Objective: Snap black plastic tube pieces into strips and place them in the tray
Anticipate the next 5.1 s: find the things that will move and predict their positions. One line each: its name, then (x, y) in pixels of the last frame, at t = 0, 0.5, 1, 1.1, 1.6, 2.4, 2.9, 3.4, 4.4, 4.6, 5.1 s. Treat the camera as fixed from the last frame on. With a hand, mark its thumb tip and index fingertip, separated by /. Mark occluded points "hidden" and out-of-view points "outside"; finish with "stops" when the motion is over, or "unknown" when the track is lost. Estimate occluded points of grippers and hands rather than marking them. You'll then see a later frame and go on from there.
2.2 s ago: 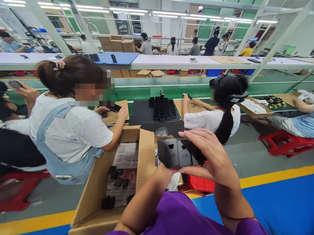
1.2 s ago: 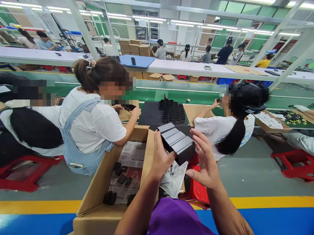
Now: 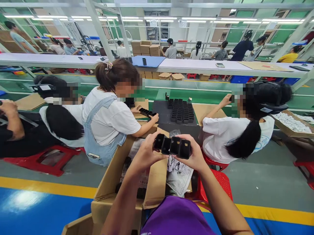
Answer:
single black plastic tube piece: (158, 142) (134, 147) (133, 155) (140, 151) (168, 143) (177, 138) (171, 137) (179, 138) (182, 139) (183, 142) (177, 139)
strip of three black plastic tube pieces: (176, 147) (153, 143) (158, 148) (165, 146) (200, 143) (209, 139) (203, 139) (211, 139) (211, 139) (213, 141) (204, 138)
left hand: (167, 154)/(162, 134) (146, 150)/(136, 141) (150, 165)/(140, 142) (156, 163)/(148, 138) (186, 158)/(184, 130) (194, 157)/(191, 124) (190, 153)/(186, 124) (197, 154)/(194, 125) (199, 156)/(194, 127) (200, 158)/(196, 129) (194, 156)/(189, 129)
right hand: (172, 155)/(177, 139) (150, 155)/(154, 135) (154, 164)/(157, 136) (161, 161)/(165, 134) (194, 159)/(204, 130) (199, 156)/(212, 125) (195, 155)/(208, 126) (202, 154)/(214, 127) (200, 153)/(213, 127) (203, 155)/(217, 128) (196, 153)/(212, 127)

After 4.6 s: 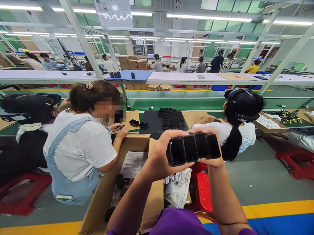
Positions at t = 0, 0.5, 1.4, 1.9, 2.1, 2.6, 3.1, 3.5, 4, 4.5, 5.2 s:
single black plastic tube piece: (177, 151) (171, 149) (172, 147) (176, 149) (170, 148) (126, 156) (110, 164) (109, 165) (116, 163) (126, 153) (124, 156)
strip of three black plastic tube pieces: (202, 146) (194, 145) (191, 140) (194, 141) (188, 142) (139, 145) (125, 147) (125, 146) (129, 141) (138, 136) (150, 141)
left hand: (193, 164)/(186, 137) (188, 163)/(181, 137) (188, 156)/(178, 136) (191, 157)/(183, 136) (185, 157)/(176, 137) (140, 157)/(131, 148) (127, 159)/(111, 152) (127, 158)/(108, 151) (132, 156)/(111, 148) (136, 149)/(122, 139) (142, 155)/(123, 143)
right hand: (196, 161)/(204, 134) (189, 159)/(200, 134) (199, 139)/(192, 129) (200, 138)/(198, 132) (197, 137)/(199, 136) (149, 141)/(144, 142) (128, 149)/(128, 141) (130, 149)/(129, 140) (126, 152)/(131, 138) (132, 144)/(138, 136) (152, 142)/(157, 134)

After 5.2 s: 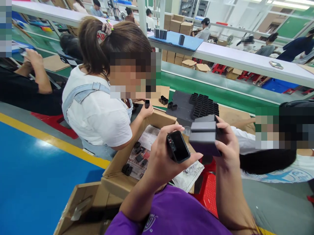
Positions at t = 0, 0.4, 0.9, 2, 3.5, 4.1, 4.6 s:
single black plastic tube piece: (178, 146) (187, 150) (192, 153) (194, 148) (187, 150) (187, 149) (187, 154)
strip of three black plastic tube pieces: (204, 135) (226, 196) (221, 197) (203, 187) (206, 184) (202, 185) (198, 194)
left hand: (201, 154)/(181, 131) (199, 154)/(191, 136) (188, 151)/(193, 143) (193, 158)/(194, 149) (188, 156)/(189, 149) (188, 154)/(189, 150) (188, 158)/(188, 149)
right hand: (211, 139)/(215, 129) (227, 195)/(236, 187) (219, 193)/(222, 190) (208, 192)/(202, 180) (209, 189)/(204, 180) (207, 189)/(201, 182) (203, 199)/(195, 188)

